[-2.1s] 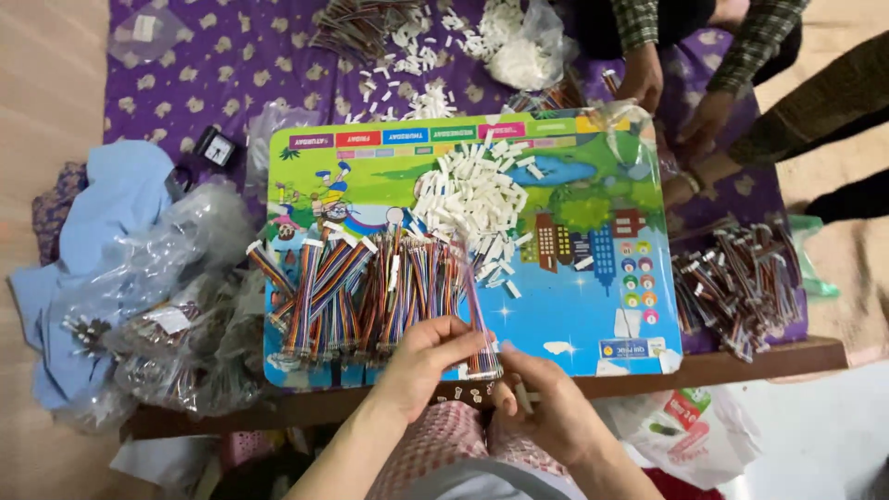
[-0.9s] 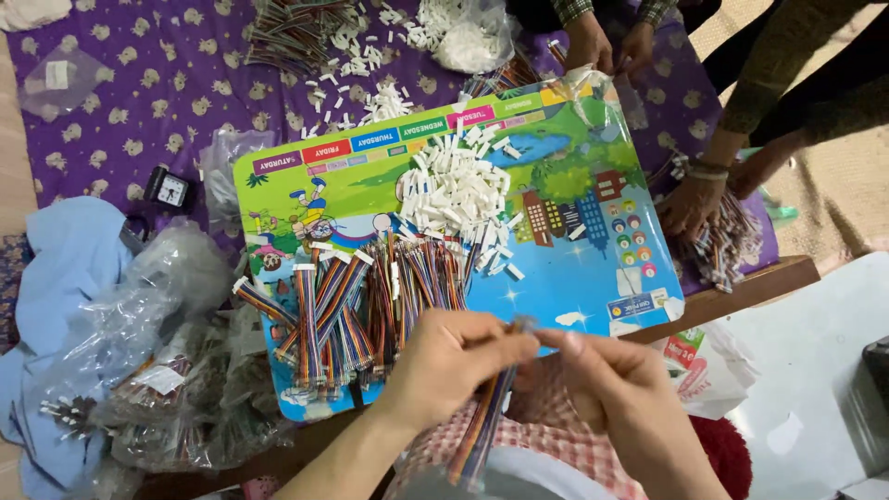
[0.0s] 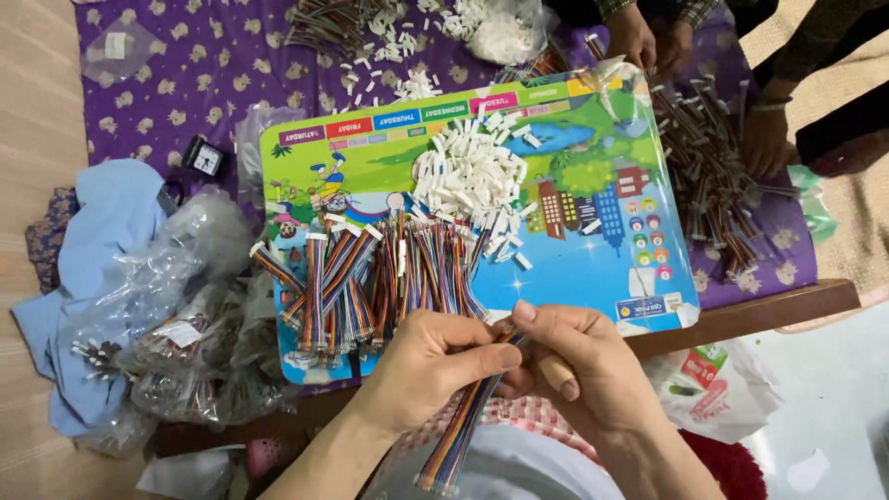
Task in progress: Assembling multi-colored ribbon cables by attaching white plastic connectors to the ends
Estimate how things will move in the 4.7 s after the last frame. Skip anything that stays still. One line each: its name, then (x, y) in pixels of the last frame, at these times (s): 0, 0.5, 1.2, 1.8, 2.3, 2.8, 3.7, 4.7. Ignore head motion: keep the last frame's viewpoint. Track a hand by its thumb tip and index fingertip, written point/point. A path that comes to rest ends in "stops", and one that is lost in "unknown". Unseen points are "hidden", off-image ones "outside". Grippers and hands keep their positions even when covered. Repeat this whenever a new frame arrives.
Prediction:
rainbow ribbon cable: (471, 408) (465, 400) (457, 421) (436, 398) (427, 384) (422, 384) (422, 386) (314, 278)
white plastic connector: hidden (557, 376) (512, 363) (518, 365) (520, 362) (515, 358) (500, 365) hidden
left hand: (521, 353)/(519, 374) (502, 350)/(504, 365) (514, 394)/(512, 416) (510, 394)/(510, 404) (504, 381)/(493, 400) (497, 381)/(485, 399) (480, 384)/(471, 408) (375, 284)/(372, 264)
right hand: (521, 306)/(499, 336) (541, 312)/(503, 304) (507, 365)/(486, 341) (516, 367)/(506, 370) (524, 370)/(514, 362) (514, 371)/(505, 366) (493, 375)/(486, 381) (462, 331)/(482, 319)

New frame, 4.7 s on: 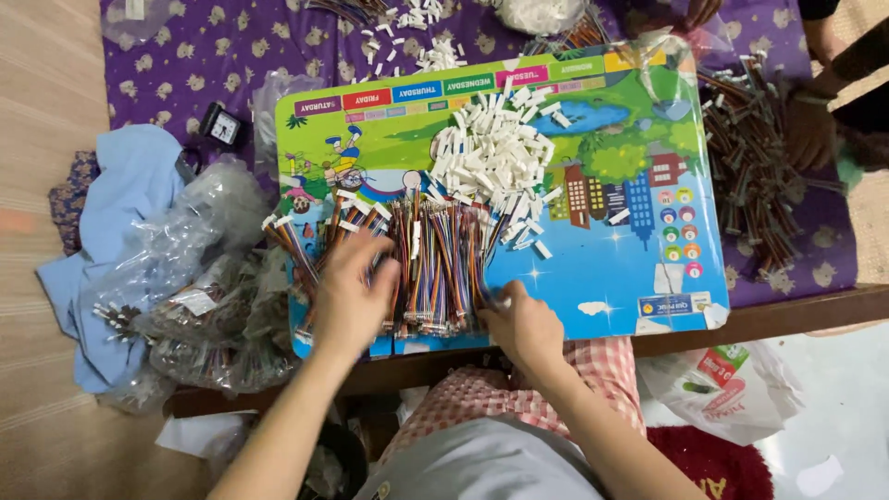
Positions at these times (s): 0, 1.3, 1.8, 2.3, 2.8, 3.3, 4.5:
rainbow ribbon cable: (331, 257) (339, 273) stops
rainbow ribbon cable: hidden (501, 303) (496, 366) (504, 399) (501, 396) (494, 400) (465, 388)
left hand: (393, 264)/(390, 244) (522, 305)/(535, 312) (543, 323)/(547, 336) (549, 357)/(549, 377) (548, 355)/(528, 383) (541, 355)/(511, 384) (518, 359)/(526, 366)
right hand: (479, 317)/(499, 305) (518, 353)/(545, 380) (572, 315)/(604, 380) (562, 312)/(571, 375) (551, 311)/(590, 380) (555, 308)/(578, 377) (546, 339)/(536, 299)

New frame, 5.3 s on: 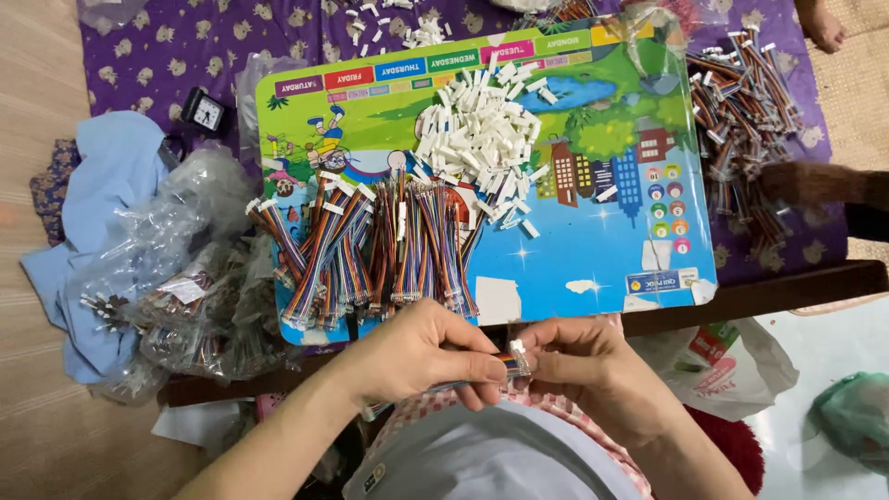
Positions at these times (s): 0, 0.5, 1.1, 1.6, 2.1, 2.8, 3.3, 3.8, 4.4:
rainbow ribbon cable: (438, 385) (428, 369) (422, 366) (425, 366) (427, 361) stops
white plastic connector: (518, 351) (521, 345) (520, 342) (520, 346) (517, 343) (519, 343) (516, 333) (515, 335) (520, 340)
left hand: (503, 373)/(508, 382) (504, 358)/(499, 376) (501, 356)/(495, 373) (502, 360)/(494, 374) (501, 362)/(492, 374) (505, 362)/(491, 374) (505, 354)/(491, 367) (502, 353)/(488, 369) (502, 355)/(495, 367)
right hand: (523, 360)/(515, 360) (533, 354)/(523, 341) (530, 350)/(520, 337) (531, 353)/(519, 344) (528, 351)/(517, 344) (531, 348)/(522, 339) (525, 339)/(516, 327) (526, 340)/(517, 332) (531, 344)/(522, 336)

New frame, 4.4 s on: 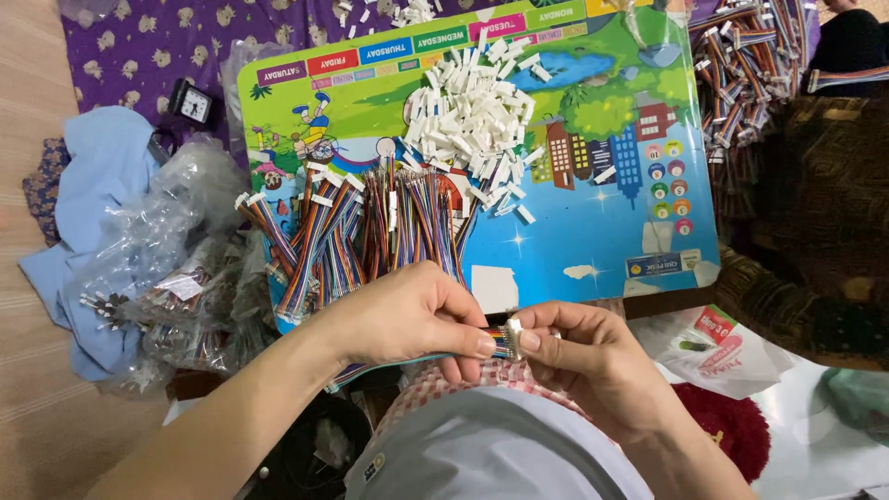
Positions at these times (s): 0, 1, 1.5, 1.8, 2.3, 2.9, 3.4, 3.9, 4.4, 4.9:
rainbow ribbon cable: (417, 357) (413, 359) (413, 360) (408, 357) (409, 357) (417, 359) (422, 355) (432, 339) (397, 338) (334, 246)
white plastic connector: (513, 333) (512, 342) (509, 349) (504, 338) (510, 343) (508, 332) (509, 333) (520, 317) (465, 300) (363, 195)
left hand: (492, 351)/(486, 363) (494, 360)/(485, 374) (490, 365)/(484, 375) (490, 356)/(476, 371) (493, 357)/(484, 372) (498, 355)/(475, 371) (490, 348)/(479, 374) (499, 335)/(484, 356) (451, 319)/(455, 333) (425, 266)/(422, 251)
right hand: (523, 338)/(514, 329) (516, 348)/(509, 348) (520, 357)/(510, 354) (515, 347)/(506, 343) (523, 345)/(510, 342) (513, 337)/(509, 337) (507, 339)/(504, 341) (524, 325)/(520, 326) (485, 317)/(485, 319) (461, 304)/(475, 299)

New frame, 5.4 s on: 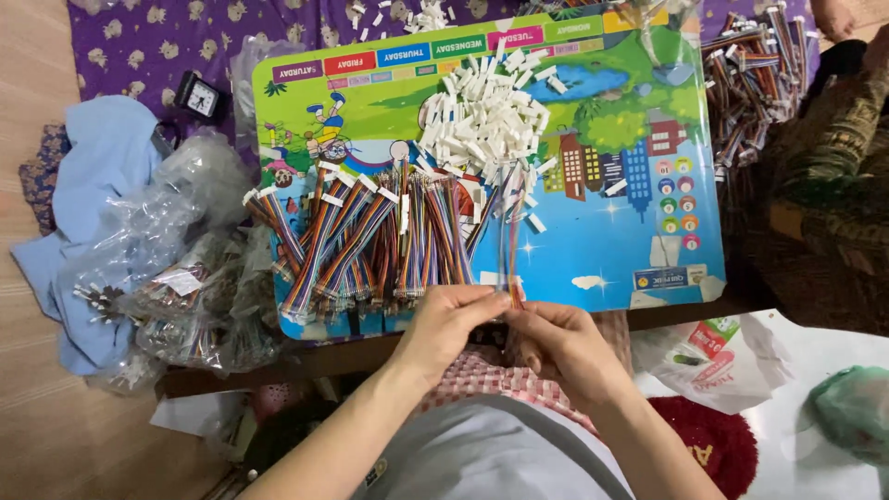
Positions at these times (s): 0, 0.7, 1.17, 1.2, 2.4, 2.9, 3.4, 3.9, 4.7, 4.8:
rainbow ribbon cable: (511, 243) (503, 256) (474, 278) (472, 279) (473, 378) (475, 384) (475, 389) (442, 367) (447, 383) (448, 388)
white plastic connector: hidden hidden hidden hidden hidden hidden hidden (535, 333) (517, 336) (517, 342)
left hand: (507, 292)/(520, 303) (528, 327)/(536, 336) (484, 271)/(480, 294) (473, 258)/(461, 285) (526, 336)/(522, 356) (531, 342)/(520, 367) (534, 344)/(508, 373) (498, 323)/(508, 338) (507, 370)/(509, 383) (513, 373)/(516, 386)
right hand: (509, 315)/(514, 330) (521, 341)/(535, 381) (511, 368)/(500, 388) (513, 369)/(499, 387) (544, 296)/(568, 368) (553, 297)/(574, 389) (558, 307)/(558, 398) (538, 337)/(527, 273) (520, 347)/(516, 323) (521, 352)/(513, 333)

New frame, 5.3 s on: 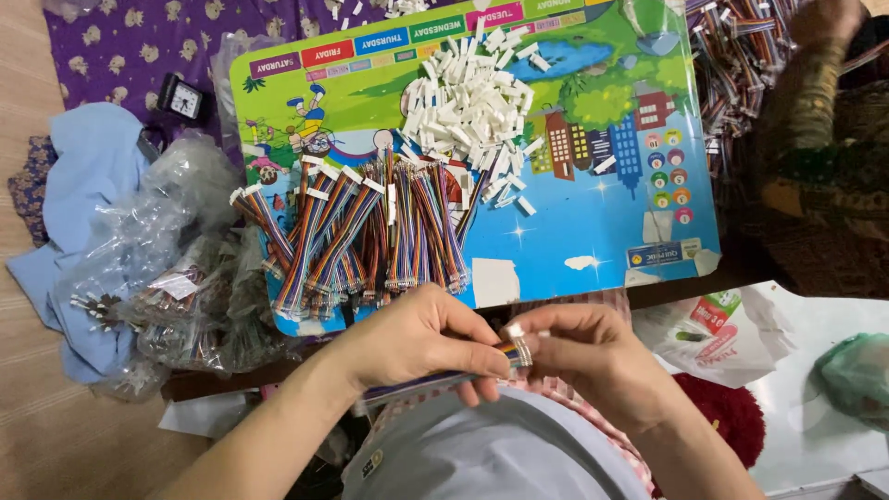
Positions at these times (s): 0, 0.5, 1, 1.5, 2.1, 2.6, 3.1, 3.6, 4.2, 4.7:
rainbow ribbon cable: (435, 378) (423, 371) (414, 362) (417, 364) (418, 349) (339, 261) (321, 229) stops
rainbow ribbon cable: hidden hidden hidden hidden hidden hidden (452, 230) (459, 235) (471, 227) (457, 330)
white plastic connector: (518, 340) (520, 345) (512, 339) (511, 339) (505, 325) (377, 213) (323, 167) stops
left hand: (508, 368)/(510, 377) (506, 364)/(493, 380) (496, 357)/(483, 370) (504, 356)/(492, 374) (493, 344)/(481, 361) (379, 228)/(380, 232) (446, 270)/(445, 271) (465, 272)/(469, 262) (504, 285)/(505, 300) (500, 266)/(506, 279)
right hand: (523, 344)/(508, 336) (535, 351)/(522, 336) (519, 347)/(509, 343) (511, 346)/(508, 347) (512, 332)/(511, 330) (473, 284)/(476, 287) (471, 272)/(475, 287) (480, 274)/(488, 287) (486, 309)/(501, 332) (532, 267)/(551, 319)

